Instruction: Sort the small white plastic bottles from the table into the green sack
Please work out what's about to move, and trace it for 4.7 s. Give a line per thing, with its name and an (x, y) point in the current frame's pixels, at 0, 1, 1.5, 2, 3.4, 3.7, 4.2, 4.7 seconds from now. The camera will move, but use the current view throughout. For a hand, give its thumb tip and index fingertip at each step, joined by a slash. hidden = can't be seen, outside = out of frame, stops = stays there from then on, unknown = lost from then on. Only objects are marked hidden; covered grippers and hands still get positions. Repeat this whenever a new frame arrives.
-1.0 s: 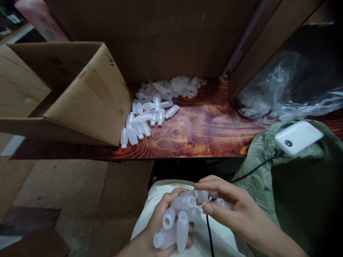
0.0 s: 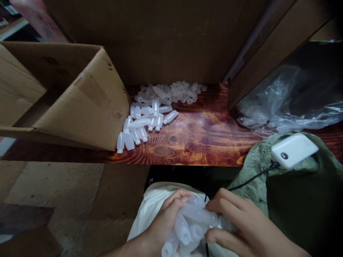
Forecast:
bunch of small white plastic bottles: (189, 226) (195, 225) (195, 226) (197, 227) (204, 238) (203, 238) (203, 239) (201, 236)
left hand: (186, 199)/(192, 199) (191, 200)/(196, 199) (190, 200)/(196, 200) (189, 201)/(194, 200) (203, 210)/(206, 213) (200, 210)/(204, 213) (200, 210)/(204, 213) (198, 208)/(204, 209)

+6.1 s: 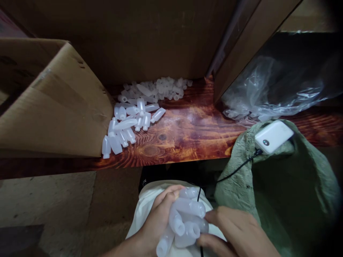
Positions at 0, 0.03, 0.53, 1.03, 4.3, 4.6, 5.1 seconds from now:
bunch of small white plastic bottles: (183, 220) (184, 220) (183, 219) (182, 219) (188, 210) (183, 189) (178, 180)
left hand: (179, 191)/(184, 190) (179, 191)/(184, 190) (178, 190)/(184, 190) (177, 191)/(183, 190) (184, 182)/(184, 182) (178, 166)/(177, 166) (171, 159)/(171, 157)
right hand: (205, 237)/(207, 229) (204, 240)/(207, 229) (208, 233)/(206, 224) (204, 232)/(200, 222) (191, 248)/(206, 238) (193, 212)/(206, 214) (194, 208)/(191, 196)

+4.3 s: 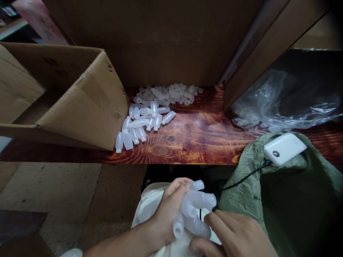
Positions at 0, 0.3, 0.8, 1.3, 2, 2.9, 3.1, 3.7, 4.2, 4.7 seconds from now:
bunch of small white plastic bottles: (193, 210) (190, 189) (186, 179) (184, 173) (181, 160) (167, 146) (167, 143) (168, 143) (170, 144) (176, 148)
handful of small white bottle caps: hidden hidden hidden hidden hidden hidden hidden hidden (210, 137) (208, 156)
left hand: (191, 182)/(190, 183) (186, 166)/(184, 167) (180, 158)/(179, 157) (177, 151)/(176, 149) (169, 140)/(168, 138) (158, 132)/(160, 132) (157, 130)/(159, 130) (158, 130)/(160, 131) (160, 131)/(161, 132) (166, 133)/(165, 133)
right hand: (197, 243)/(211, 238) (200, 210)/(212, 216) (202, 206)/(198, 195) (201, 198)/(199, 188) (197, 169)/(194, 167) (186, 106)/(188, 101) (183, 105)/(185, 101) (183, 107)/(186, 107) (212, 127)/(206, 133) (205, 149)/(202, 143)

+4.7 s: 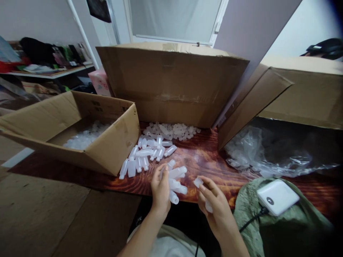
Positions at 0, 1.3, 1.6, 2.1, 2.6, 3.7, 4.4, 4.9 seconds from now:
bunch of small white plastic bottles: (175, 181) (183, 188) (185, 187) (184, 186) (172, 180) (178, 185) (180, 188) (171, 181)
handful of small white bottle caps: (203, 193) hidden hidden hidden (198, 214) hidden hidden hidden
left hand: (168, 166)/(167, 165) (176, 171)/(177, 167) (178, 172)/(177, 167) (177, 173)/(176, 167) (161, 167)/(159, 161) (166, 177)/(164, 167) (171, 177)/(169, 167) (163, 174)/(160, 165)
right hand: (199, 185)/(198, 179) (193, 214)/(189, 193) (198, 221)/(194, 194) (192, 201)/(193, 205) (203, 193)/(195, 205) (183, 219)/(180, 210) (191, 209)/(187, 234) (198, 221)/(189, 217)

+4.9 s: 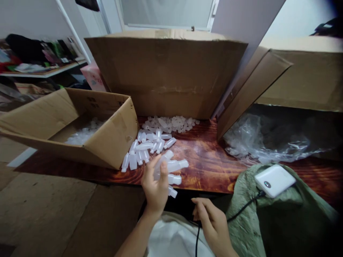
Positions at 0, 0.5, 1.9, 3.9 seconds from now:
bunch of small white plastic bottles: (170, 171) (163, 171) (165, 227) hidden
left hand: (163, 166)/(160, 157) (156, 161)/(156, 157) (155, 210)/(160, 201) outside
right hand: (198, 207)/(190, 204) (188, 205)/(183, 201) (170, 225)/(177, 201) outside

